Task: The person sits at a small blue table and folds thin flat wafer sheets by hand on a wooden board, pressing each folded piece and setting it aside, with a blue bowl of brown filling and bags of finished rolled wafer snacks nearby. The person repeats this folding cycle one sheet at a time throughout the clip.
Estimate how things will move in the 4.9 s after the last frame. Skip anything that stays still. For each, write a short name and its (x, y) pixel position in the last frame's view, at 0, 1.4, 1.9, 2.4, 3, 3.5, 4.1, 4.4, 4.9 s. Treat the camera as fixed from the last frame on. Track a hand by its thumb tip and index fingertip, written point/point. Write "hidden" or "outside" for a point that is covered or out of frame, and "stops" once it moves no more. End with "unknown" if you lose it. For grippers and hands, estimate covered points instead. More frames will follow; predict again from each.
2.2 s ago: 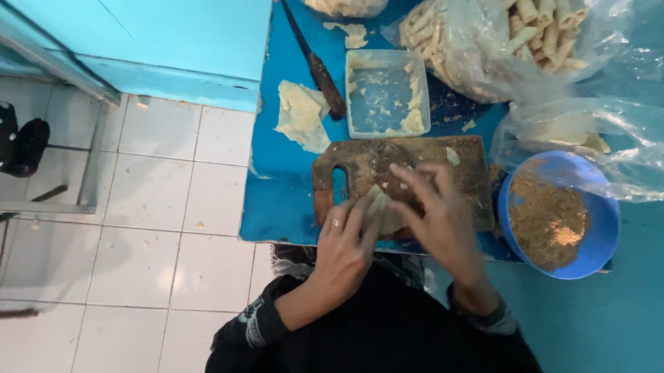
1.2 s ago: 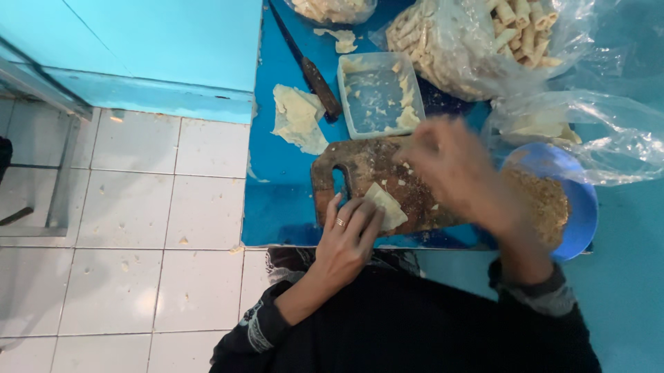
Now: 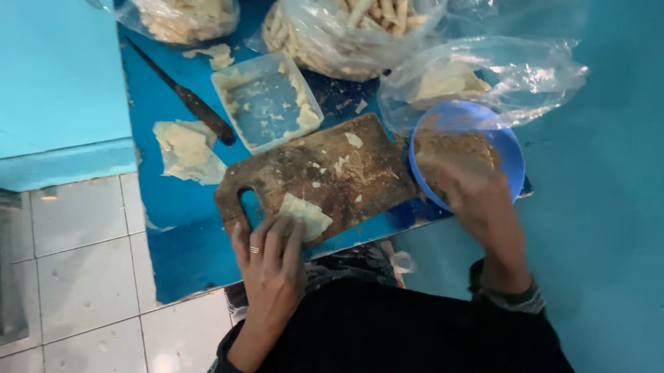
thin pale wafer sheet: (306, 217) (302, 216) (301, 215) (298, 215) (298, 215) (299, 214) (295, 210) (293, 205) (288, 201)
left hand: (293, 247)/(295, 223) (294, 238)/(285, 232) (286, 239)/(280, 234) (279, 254)/(286, 221) (296, 229)/(286, 221) (301, 232)/(294, 226) (292, 238)/(291, 227) (296, 225)/(290, 221) (297, 223)/(293, 220)
right hand: (436, 175)/(414, 157) (344, 218)/(329, 209) (330, 223)/(329, 210) (330, 223)/(330, 208) (327, 225)/(330, 213) (333, 221)/(334, 208) (319, 227)/(312, 214) (313, 226)/(306, 212) (307, 213)/(306, 203)

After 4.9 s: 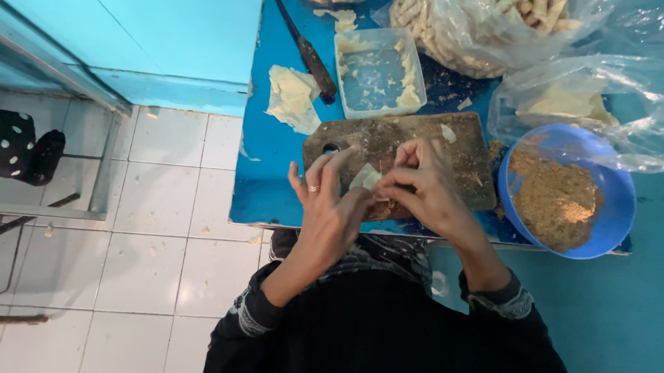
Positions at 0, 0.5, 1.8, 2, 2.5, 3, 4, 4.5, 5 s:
thin pale wafer sheet: (366, 179) (369, 178) (369, 169) (372, 168) (393, 151) (413, 135) hidden hidden hidden
small pale wafer sheet: hidden hidden hidden (383, 185) (380, 181) (376, 176) (373, 179) (373, 179) (363, 178)
left hand: (369, 202)/(366, 198) (367, 198)/(366, 190) (366, 188)/(367, 175) (368, 185)/(369, 173) (366, 182)/(367, 159) (372, 179)/(366, 162) (352, 184)/(341, 180) (348, 189)/(343, 184) (337, 192)/(341, 184)
right hand: (379, 196)/(381, 186) (380, 193)/(385, 188) (380, 175)/(384, 165) (383, 171)/(387, 160) (378, 153)/(386, 145) (422, 143)/(423, 133) (593, 122)/(612, 88) (520, 208)/(518, 186) (372, 196)/(368, 178)

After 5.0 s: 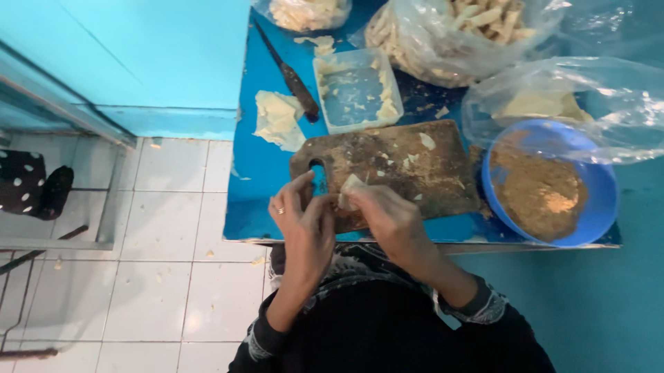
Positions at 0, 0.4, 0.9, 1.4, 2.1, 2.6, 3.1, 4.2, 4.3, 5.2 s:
small pale wafer sheet: (351, 191) (364, 196) (361, 193) (360, 191) (358, 184) (360, 185) (360, 184) (360, 178) (363, 179) hidden
left hand: (329, 207)/(331, 198) (350, 209)/(347, 203) (360, 207)/(351, 203) (352, 208)/(350, 199) (354, 198)/(349, 184) (352, 203)/(352, 193) (358, 195)/(353, 186) (338, 181)/(344, 167) (336, 179)/(339, 167) (287, 117)/(279, 112)
right hand: (362, 208)/(356, 191) (388, 209)/(389, 195) (382, 203)/(380, 195) (376, 213)/(373, 198) (368, 198)/(372, 192) (374, 198)/(375, 190) (372, 199)/(373, 188) (375, 187)/(366, 178) (375, 188)/(370, 181) outside

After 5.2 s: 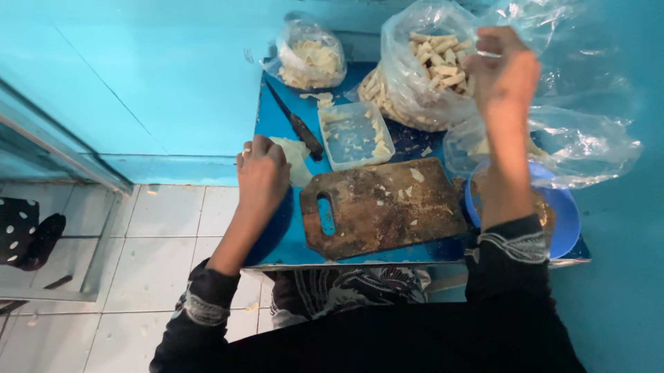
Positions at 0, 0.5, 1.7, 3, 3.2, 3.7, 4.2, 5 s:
triangular pale wafer sheet: (294, 163) (357, 219) (372, 221) (370, 222) (372, 223) (372, 223) (371, 221) (365, 223)
left hand: (287, 163)/(281, 159) (341, 215)/(333, 214) (359, 234)/(357, 228) (357, 232)/(354, 230) (358, 233)/(354, 230) (359, 234)/(355, 232) (358, 232)/(354, 231) (346, 231)/(328, 224)
right hand: (469, 60)/(481, 31) (375, 228)/(368, 175) (395, 155)/(397, 151) (376, 171)/(377, 158) (380, 161)/(378, 157) (361, 177)/(368, 167) (370, 175)/(374, 156) (386, 172)/(375, 150)

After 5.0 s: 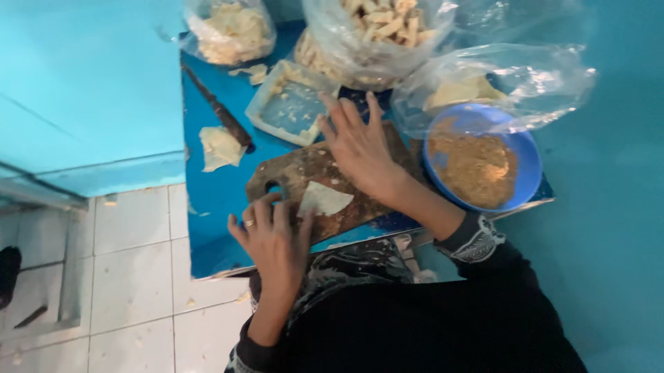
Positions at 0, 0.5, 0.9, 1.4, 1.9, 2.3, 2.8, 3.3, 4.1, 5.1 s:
left hand: (309, 211)/(288, 207) (308, 208)/(298, 210) (295, 217)/(294, 210) (298, 220)/(296, 211) (311, 214)/(306, 207) (323, 212)/(318, 207) (324, 219)/(318, 213) (320, 221)/(317, 211) (316, 215)/(311, 208) (316, 214)/(311, 204)
right hand: (342, 140)/(326, 117) (452, 184)/(439, 165) (454, 183)/(444, 160) (346, 197)/(355, 178) (349, 205)/(350, 181) (352, 205)/(357, 177) (340, 203)/(345, 178) (340, 234)/(328, 195) (329, 210)/(327, 200) (329, 214)/(330, 207)

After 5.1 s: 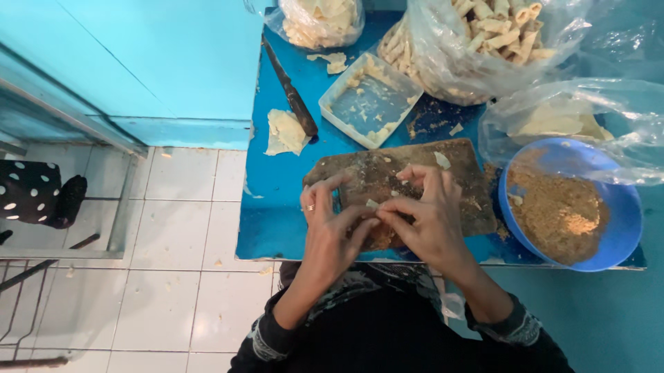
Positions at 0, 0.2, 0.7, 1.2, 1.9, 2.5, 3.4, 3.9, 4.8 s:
triangular pale wafer sheet: (372, 206) (377, 204) (372, 199) (366, 197) (489, 106) (397, 163) (326, 187) (338, 197) (366, 194)
left hand: (368, 216)/(366, 204) (367, 213)/(368, 204) (365, 203)/(365, 193) (350, 202)/(352, 187) (316, 163)/(311, 152) (368, 200)/(360, 161) (311, 194)/(313, 184) (335, 207)/(327, 193) (359, 201)/(349, 176)
right hand: (380, 218)/(383, 211) (378, 213)/(383, 203) (377, 201)/(382, 191) (375, 201)/(376, 190) (501, 112)/(496, 98) (419, 168)/(408, 144) (365, 135)/(372, 127) (372, 176)/(368, 146) (377, 197)/(379, 174)

